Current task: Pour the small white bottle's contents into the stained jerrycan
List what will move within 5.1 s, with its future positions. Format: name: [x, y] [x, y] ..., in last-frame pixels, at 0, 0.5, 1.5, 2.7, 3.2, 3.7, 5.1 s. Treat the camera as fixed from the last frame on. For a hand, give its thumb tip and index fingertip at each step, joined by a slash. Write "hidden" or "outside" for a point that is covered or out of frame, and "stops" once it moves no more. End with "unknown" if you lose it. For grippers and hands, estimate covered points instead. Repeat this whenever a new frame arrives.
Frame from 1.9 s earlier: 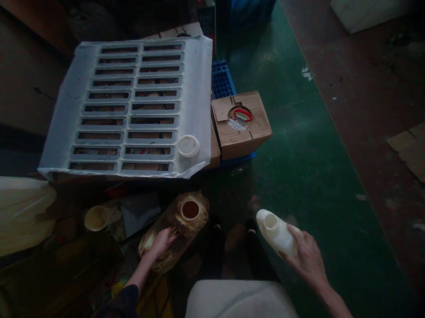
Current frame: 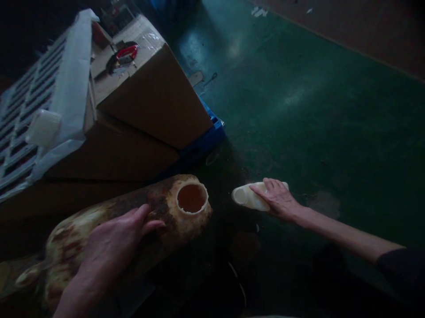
brown-stained jerrycan: [126, 231] [149, 226] [195, 214] [218, 208] [221, 207] hidden [226, 203]
small white plastic bottle: [256, 196] [263, 186] [271, 181] stops
right hand: [266, 205]/[252, 186] [271, 194]/[257, 175] [276, 189]/[266, 171] [276, 188]/[266, 171] stops

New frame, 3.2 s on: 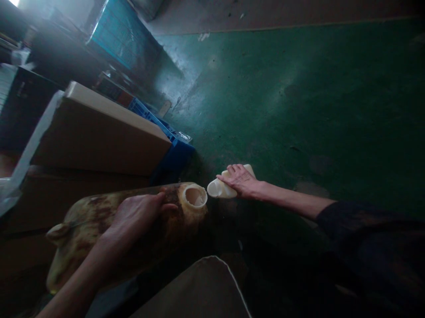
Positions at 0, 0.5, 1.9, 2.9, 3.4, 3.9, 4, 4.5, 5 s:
brown-stained jerrycan: [124, 234] hidden [136, 227] [140, 223] [141, 223] stops
right hand: [235, 192]/[219, 177] [236, 192]/[220, 178] [234, 188]/[221, 179] [236, 189]/[221, 179] [235, 188]/[222, 179] [234, 186]/[222, 179] [234, 186]/[222, 179] [233, 184]/[222, 179] [231, 184]/[222, 179]

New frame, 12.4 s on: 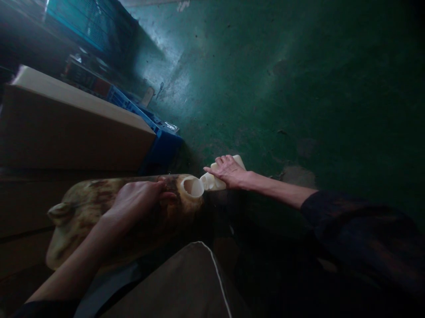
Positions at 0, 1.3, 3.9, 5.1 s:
brown-stained jerrycan: [122, 218] [89, 240] hidden [88, 283]
small white plastic bottle: [221, 175] [204, 186] [201, 182] hidden
left hand: [172, 193]/[164, 193] [137, 215]/[130, 212] unknown
right hand: [223, 180]/[207, 169] [207, 198]/[188, 175] [214, 180]/[189, 168] unknown

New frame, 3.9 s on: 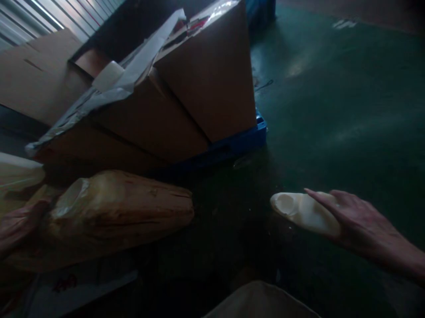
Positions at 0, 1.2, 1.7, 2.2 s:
white round screw cap: [108, 76] [108, 76] [112, 77] [57, 183]
small white plastic bottle: [309, 215] hidden hidden [359, 266]

